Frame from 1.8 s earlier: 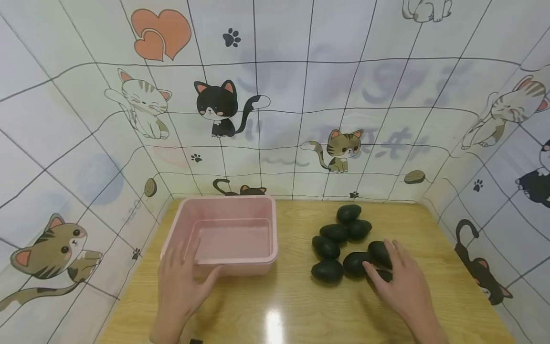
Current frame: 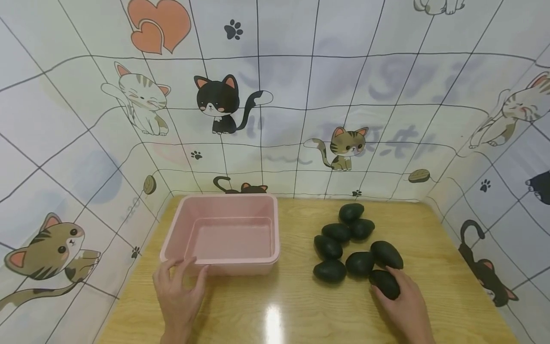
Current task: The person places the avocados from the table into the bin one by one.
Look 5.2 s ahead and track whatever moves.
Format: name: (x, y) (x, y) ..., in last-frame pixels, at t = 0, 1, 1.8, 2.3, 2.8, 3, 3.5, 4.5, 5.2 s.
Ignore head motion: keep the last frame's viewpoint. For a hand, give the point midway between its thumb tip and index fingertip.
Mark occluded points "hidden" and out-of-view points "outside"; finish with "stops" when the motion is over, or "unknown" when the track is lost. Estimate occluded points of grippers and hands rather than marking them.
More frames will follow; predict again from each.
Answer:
dark green avocado: (385, 284) (386, 283) (388, 274) (389, 271) (385, 268) (382, 267) (369, 264) (350, 261) (339, 257)
right hand: (383, 278) (384, 277) (386, 269) (386, 265) (381, 261) (378, 259) (367, 256) (347, 256) (337, 252)

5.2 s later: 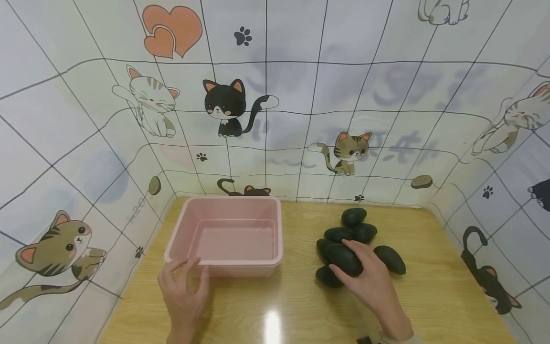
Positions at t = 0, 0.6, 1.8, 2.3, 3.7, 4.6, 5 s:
dark green avocado: (343, 260) (330, 258) (309, 253) (292, 253) (272, 247) (260, 241) (261, 247)
right hand: (341, 254) (327, 255) (303, 250) (288, 251) (265, 243) (256, 238) (260, 237)

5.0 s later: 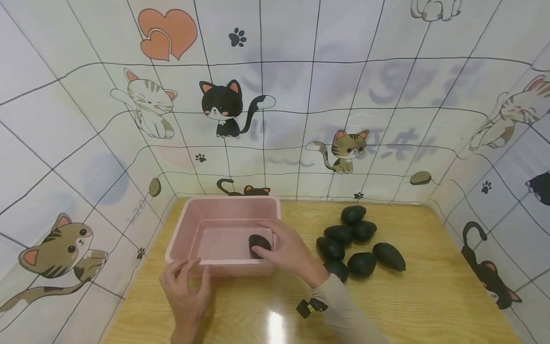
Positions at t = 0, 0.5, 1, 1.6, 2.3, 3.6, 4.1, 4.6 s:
dark green avocado: (335, 271) (335, 271) (335, 271) (335, 271) (335, 271) (335, 271) (328, 263) (329, 264)
right hand: (258, 236) (264, 237) (276, 236) (291, 236) (300, 242) (316, 258) (320, 258) (324, 262)

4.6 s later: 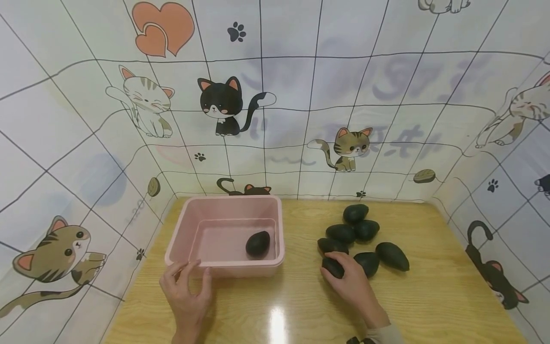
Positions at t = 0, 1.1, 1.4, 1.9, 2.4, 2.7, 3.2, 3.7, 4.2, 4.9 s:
dark green avocado: (333, 269) (332, 277) (332, 276) (333, 272) (332, 268) (330, 264) (327, 261) (318, 252) (307, 250) (296, 246)
right hand: (327, 263) (328, 274) (328, 272) (329, 268) (328, 264) (327, 260) (323, 256) (314, 248) (302, 245) (291, 242)

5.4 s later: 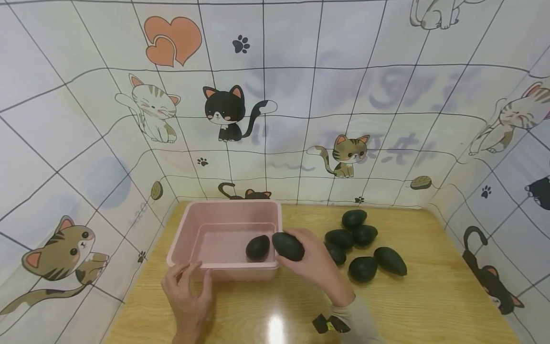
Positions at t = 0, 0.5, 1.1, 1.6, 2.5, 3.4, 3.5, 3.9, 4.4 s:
dark green avocado: (288, 247) (280, 245) (269, 245) (262, 243) (254, 239) stops
right hand: (283, 244) (274, 244) (261, 243) (256, 243) (258, 243) (265, 242) (267, 241) (276, 241) (281, 243)

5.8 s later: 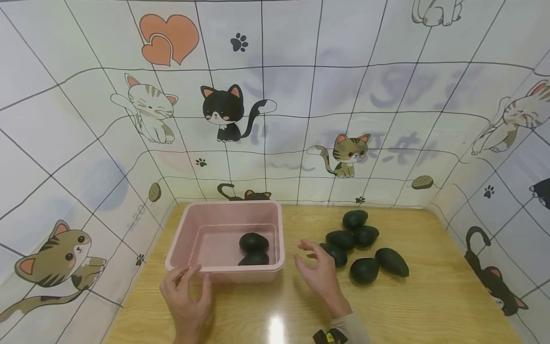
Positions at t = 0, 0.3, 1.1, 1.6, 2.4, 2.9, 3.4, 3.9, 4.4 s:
dark green avocado: (333, 254) (333, 254) (329, 253) (329, 254) (330, 255) (327, 257) (325, 258) stops
right hand: (301, 249) (307, 250) (319, 250) (327, 249) (329, 252) (328, 255) (326, 256) (324, 255) (322, 254)

